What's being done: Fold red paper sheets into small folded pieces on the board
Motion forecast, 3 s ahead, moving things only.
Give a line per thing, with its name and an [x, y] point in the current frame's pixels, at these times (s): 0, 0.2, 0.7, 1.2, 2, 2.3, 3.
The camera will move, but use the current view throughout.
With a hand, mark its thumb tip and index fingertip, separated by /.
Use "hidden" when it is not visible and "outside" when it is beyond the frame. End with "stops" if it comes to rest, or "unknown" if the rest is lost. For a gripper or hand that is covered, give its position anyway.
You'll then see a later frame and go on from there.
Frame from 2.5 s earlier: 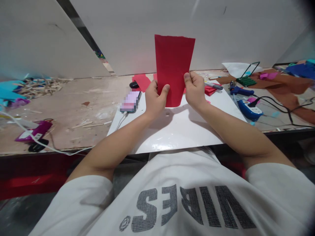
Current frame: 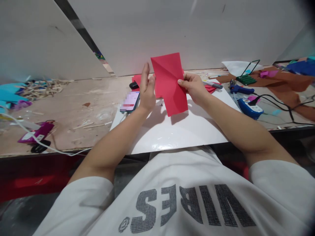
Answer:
red paper sheet: [171, 84] [169, 86] [170, 88] [173, 96] [166, 86] [159, 82] [138, 71]
left hand: [152, 77]/[150, 68] [163, 81]/[160, 77] [166, 84]/[162, 71] [171, 90]/[169, 75] [163, 79]/[160, 73] [153, 73]/[152, 72] [127, 60]/[134, 66]
right hand: [172, 78]/[179, 81] [169, 80]/[177, 83] [175, 69]/[181, 89] [181, 65]/[186, 84] [175, 76]/[177, 87] [170, 85]/[173, 92] [169, 94]/[175, 96]

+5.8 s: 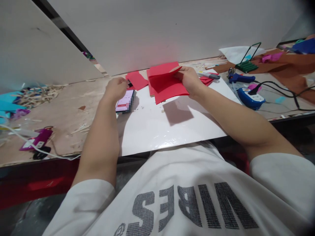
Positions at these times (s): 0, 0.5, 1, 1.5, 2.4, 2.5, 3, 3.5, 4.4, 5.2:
red paper sheet: [166, 85] [176, 107] [169, 96] [170, 95] [169, 90] [169, 91] [169, 93] [168, 94] [169, 101] [169, 90]
left hand: [125, 85]/[129, 85] [177, 93]/[171, 91] [167, 82]/[162, 85] [167, 84]/[163, 87] [171, 86]/[168, 74] [169, 84]/[167, 73] [164, 79]/[164, 75] [164, 80]/[166, 83] [163, 85]/[162, 93] [160, 88]/[159, 94]
right hand: [165, 72]/[171, 74] [165, 95]/[165, 93] [164, 90]/[170, 89] [168, 89]/[175, 89] [163, 80]/[167, 74] [162, 81]/[166, 77] [155, 73]/[169, 83] [161, 73]/[170, 85] [158, 81]/[168, 92] [165, 85]/[173, 85]

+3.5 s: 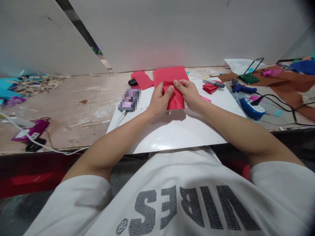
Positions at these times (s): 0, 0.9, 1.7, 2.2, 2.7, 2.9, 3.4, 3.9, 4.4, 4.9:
red paper sheet: [175, 97] [175, 104] [175, 93] [177, 89] [176, 89] [174, 89] [174, 87] [172, 88] stops
smartphone: [129, 100] [129, 100] [129, 100] [129, 100] [133, 101] [137, 113] [146, 118] [144, 120] [144, 121] [134, 115]
left hand: [174, 83]/[174, 86] [170, 88]/[169, 95] [167, 90]/[165, 95] [131, 81]/[119, 71] [137, 111]/[124, 90] [136, 125]/[127, 100] [135, 130]/[144, 110] [136, 131]/[140, 119] [136, 130]/[138, 117] [132, 126]/[129, 110]
right hand: [172, 76]/[177, 89] [168, 84]/[175, 94] [172, 87]/[180, 89] [175, 83]/[181, 82] [175, 84]/[181, 82] [173, 84]/[179, 82] [173, 80]/[181, 79] [173, 83]/[178, 81] stops

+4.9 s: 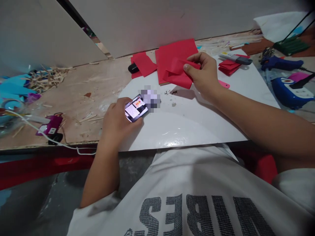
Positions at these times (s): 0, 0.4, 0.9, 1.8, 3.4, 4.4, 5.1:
red paper sheet: [179, 73] [181, 74] [182, 73] [181, 75] [191, 64] [196, 68] [184, 70]
smartphone: [138, 108] [133, 97] stops
left hand: [137, 119]/[131, 102] [139, 109]/[123, 88] [127, 109]/[119, 96] [180, 67]/[170, 63] [180, 68]/[175, 77] [183, 92]/[193, 91] [178, 72]/[171, 81]
right hand: [177, 64]/[185, 63] [180, 64]/[187, 62] [183, 67]/[189, 63] [186, 62]/[191, 61] [197, 53]/[191, 52] [198, 51]/[199, 53] [189, 62]/[183, 60]

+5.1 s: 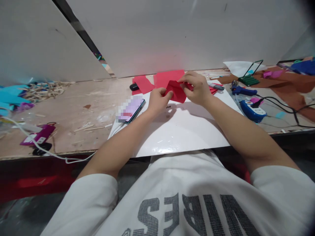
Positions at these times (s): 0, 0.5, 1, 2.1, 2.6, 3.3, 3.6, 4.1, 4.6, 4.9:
left hand: [172, 92]/[166, 98] [171, 86]/[170, 94] unknown
right hand: [180, 86]/[176, 84] [178, 89]/[173, 90] [174, 91]/[171, 94] [174, 90]/[172, 81] [175, 88]/[177, 86] [177, 97]/[173, 86] [180, 100]/[170, 88] [176, 101]/[171, 83] [175, 103]/[167, 90] [169, 102]/[165, 92]

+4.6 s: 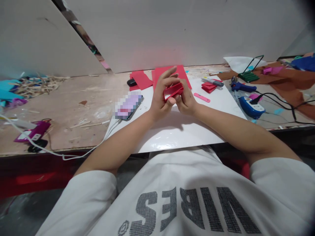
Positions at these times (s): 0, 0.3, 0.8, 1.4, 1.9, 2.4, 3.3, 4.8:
red paper sheet: [173, 91] [171, 91] [167, 85] [171, 86] [171, 85] [170, 90] [170, 91] [167, 89]
left hand: [170, 107]/[178, 79] [168, 101]/[175, 83] [164, 87]/[164, 81] [171, 88]/[168, 82] [169, 87]/[168, 83] [171, 91]/[167, 86] [163, 85]/[165, 84] [161, 77]/[163, 81]
right hand: [173, 98]/[166, 85] [168, 97]/[164, 88] [174, 90]/[168, 81] [173, 85]/[172, 86] [173, 86]/[174, 76] [166, 92]/[166, 89] [168, 82]/[174, 81] [171, 80]/[177, 75]

